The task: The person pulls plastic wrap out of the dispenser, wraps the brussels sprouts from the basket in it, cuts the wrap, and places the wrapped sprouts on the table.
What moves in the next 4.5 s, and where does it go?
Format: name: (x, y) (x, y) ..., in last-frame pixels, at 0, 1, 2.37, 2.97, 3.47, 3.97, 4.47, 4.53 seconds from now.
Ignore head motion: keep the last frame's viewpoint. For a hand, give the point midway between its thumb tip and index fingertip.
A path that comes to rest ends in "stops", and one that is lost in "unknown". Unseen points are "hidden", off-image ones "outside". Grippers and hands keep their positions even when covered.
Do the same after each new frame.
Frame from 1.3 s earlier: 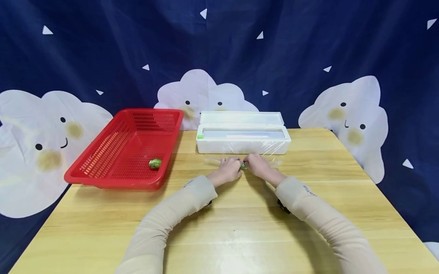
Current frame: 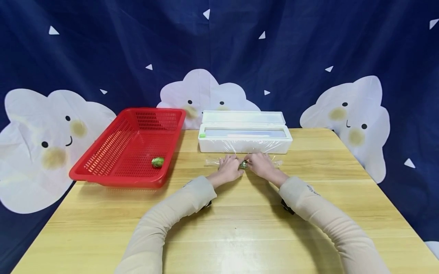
left hand: (243, 166) (206, 135) (207, 138) (205, 137) (206, 137) stops
right hand: (244, 163) (213, 133) (205, 136) (215, 135) (264, 136) (291, 137) (280, 139) (279, 139)

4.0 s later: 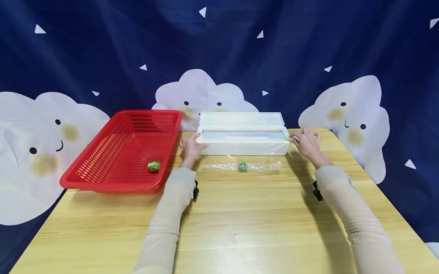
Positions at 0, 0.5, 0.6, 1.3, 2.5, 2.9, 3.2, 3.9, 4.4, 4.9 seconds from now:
left hand: (202, 139) (205, 138) (206, 138) (207, 142) (205, 164) (206, 171) (206, 174) (208, 177) (205, 173) (205, 171)
right hand: (290, 138) (278, 140) (277, 140) (276, 143) (280, 162) (279, 165) stops

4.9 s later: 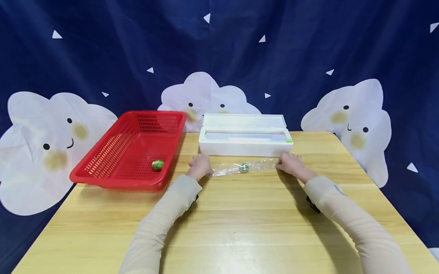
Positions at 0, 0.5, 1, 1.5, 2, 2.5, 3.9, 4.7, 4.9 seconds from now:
brussels sprout: (244, 167) (244, 167) (245, 166) (245, 167) (247, 166) (250, 181) (246, 186) (243, 187) (243, 186)
sheet of clear plastic wrap: (244, 167) (244, 166) (245, 166) (246, 168) (249, 174) (249, 185) (242, 179) (243, 176) (243, 175)
left hand: (207, 170) (214, 162) (242, 172) (243, 169) (245, 169) (249, 182) (242, 185) (241, 183) (239, 171)
right hand: (278, 168) (276, 162) (247, 163) (248, 167) (249, 170) (254, 187) (245, 200) (244, 186) (244, 185)

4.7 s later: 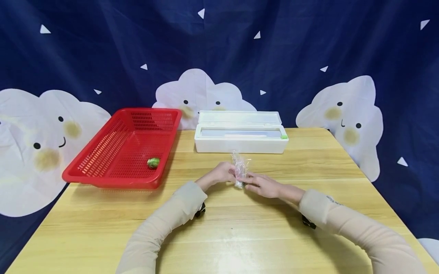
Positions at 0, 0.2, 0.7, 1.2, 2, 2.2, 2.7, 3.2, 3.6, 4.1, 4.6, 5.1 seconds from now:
sheet of clear plastic wrap: (239, 173) (239, 172) (241, 173) (240, 174) (240, 173) (241, 173) (239, 171) (239, 179) (238, 180) (238, 179) (240, 181) (239, 183)
left hand: (237, 180) (235, 169) (241, 175) (243, 173) (240, 176) (240, 177) (238, 175) (236, 173) (234, 172) (235, 174) (236, 175) (237, 179)
right hand: (240, 183) (240, 182) (241, 180) (243, 165) (240, 170) (239, 172) (241, 173) (238, 181) stops

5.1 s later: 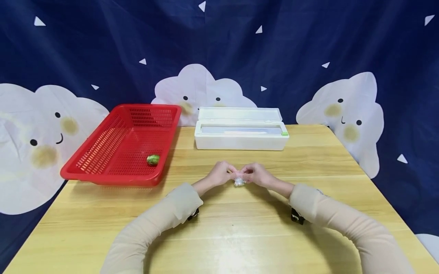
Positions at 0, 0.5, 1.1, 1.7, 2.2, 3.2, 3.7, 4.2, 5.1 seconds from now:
brussels sprout: (239, 182) (238, 181) (239, 180) (240, 183) (241, 181) (240, 181) (242, 184) (242, 187) (285, 173)
sheet of clear plastic wrap: (239, 180) (238, 180) (239, 180) (240, 182) (241, 181) (240, 181) (242, 185) (242, 188) (285, 174)
left hand: (237, 176) (238, 179) (235, 179) (237, 180) (239, 181) (239, 182) (241, 186) (238, 185) (222, 187)
right hand: (239, 177) (240, 177) (241, 181) (241, 180) (240, 178) (242, 180) (244, 188) (243, 190) (284, 174)

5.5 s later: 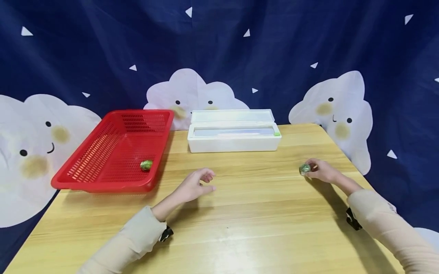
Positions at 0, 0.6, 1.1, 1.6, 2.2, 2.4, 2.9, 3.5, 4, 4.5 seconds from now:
left hand: (214, 184) (199, 168) (197, 140) (200, 135) (199, 133) (199, 134) (199, 133) (197, 125) stops
right hand: (305, 171) (313, 160) (290, 136) (278, 132) (271, 132) (269, 132) (268, 133) (264, 134) (257, 133) (259, 130)

